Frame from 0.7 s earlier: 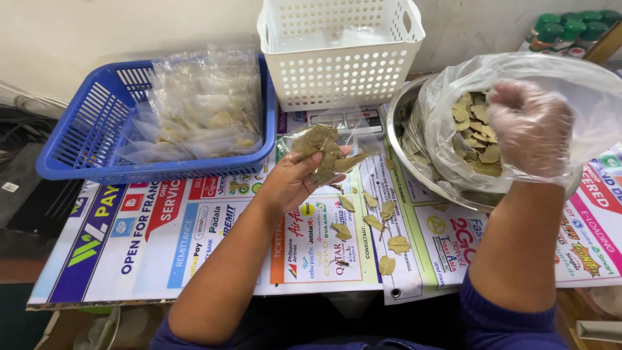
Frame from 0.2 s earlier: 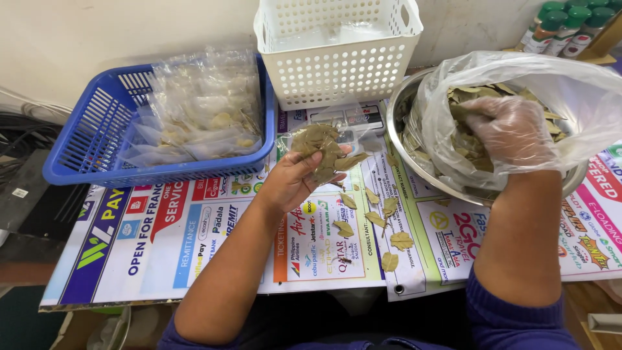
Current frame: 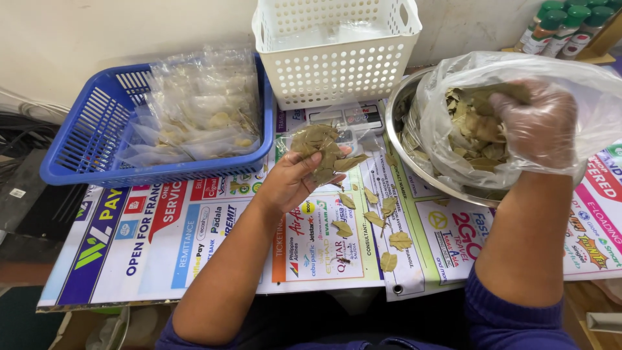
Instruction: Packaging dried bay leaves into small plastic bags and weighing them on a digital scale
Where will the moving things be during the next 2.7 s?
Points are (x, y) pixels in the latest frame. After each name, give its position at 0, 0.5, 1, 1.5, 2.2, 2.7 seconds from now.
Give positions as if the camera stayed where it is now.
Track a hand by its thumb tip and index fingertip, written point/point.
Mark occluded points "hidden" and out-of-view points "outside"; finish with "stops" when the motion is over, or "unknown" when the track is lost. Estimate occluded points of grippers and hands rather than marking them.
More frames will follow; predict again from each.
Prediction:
bunch of dried bay leaves: (489, 97) (474, 97) (384, 119) stops
left hand: (319, 157)/(334, 142) (323, 163)/(341, 142) (326, 161)/(338, 137) (322, 157)/(333, 136) (326, 160)/(335, 139) (327, 167)/(338, 148)
right hand: (488, 99)/(496, 85) (483, 103)/(490, 99) (377, 126)/(389, 115) (373, 132)/(386, 123) (371, 135)/(389, 123) (385, 134)/(393, 128)

